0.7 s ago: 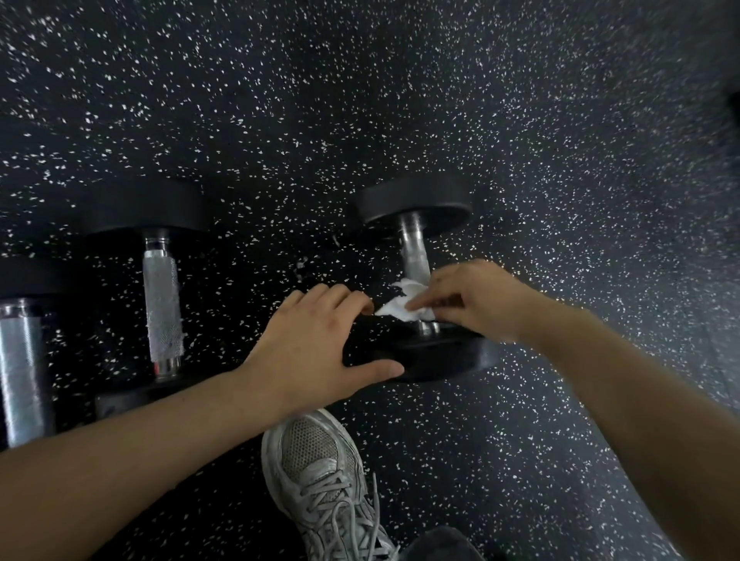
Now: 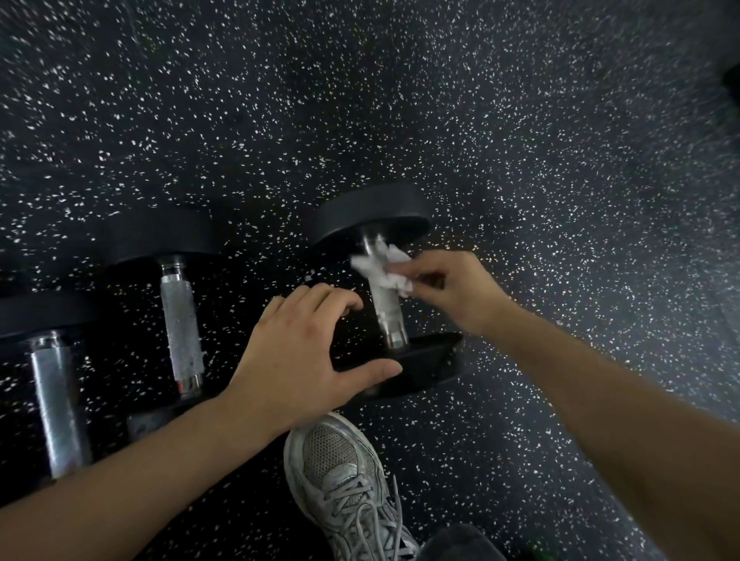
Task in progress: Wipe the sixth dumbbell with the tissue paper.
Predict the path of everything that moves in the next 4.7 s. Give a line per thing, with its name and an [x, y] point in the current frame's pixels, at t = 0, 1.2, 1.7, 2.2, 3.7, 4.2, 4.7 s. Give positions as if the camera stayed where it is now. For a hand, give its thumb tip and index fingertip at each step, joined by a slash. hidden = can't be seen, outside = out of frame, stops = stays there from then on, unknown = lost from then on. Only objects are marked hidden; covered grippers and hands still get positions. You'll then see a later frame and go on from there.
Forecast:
white tissue paper: [383, 268] [310, 274] [327, 309] [339, 300] [362, 315] [382, 294] [373, 290]
black dumbbell with chrome handle: [385, 295] [303, 309] [307, 307] [321, 306] [360, 292] [377, 292] [375, 293]
left hand: [400, 360]/[361, 309] [302, 392]/[270, 325] [301, 393]/[270, 328] [344, 381]/[306, 323] [364, 385]/[332, 319] [374, 388]/[342, 328] [364, 371]/[330, 315]
right hand: [402, 289]/[389, 272] [315, 287]/[309, 275] [327, 306]/[323, 291] [337, 303]/[335, 289] [368, 346]/[357, 336] [382, 302]/[377, 290] [363, 292]/[363, 282]

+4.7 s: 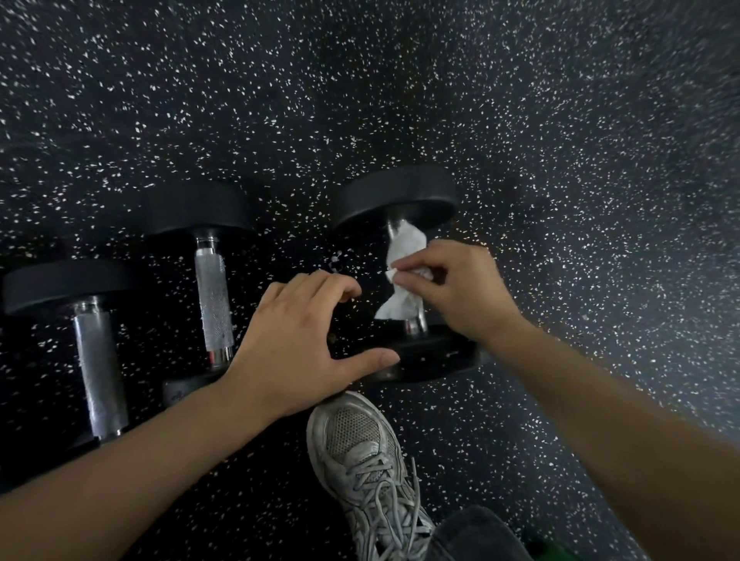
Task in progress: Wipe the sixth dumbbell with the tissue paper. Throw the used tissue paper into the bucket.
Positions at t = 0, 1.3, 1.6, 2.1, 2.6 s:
white tissue paper: [404, 273] [252, 235] hidden hidden hidden
black dumbbell with chrome handle: [407, 275] [325, 320] stops
left hand: [397, 352]/[361, 296] [146, 412]/[108, 253] unknown
right hand: [394, 274]/[394, 264] [284, 232]/[265, 205] unknown

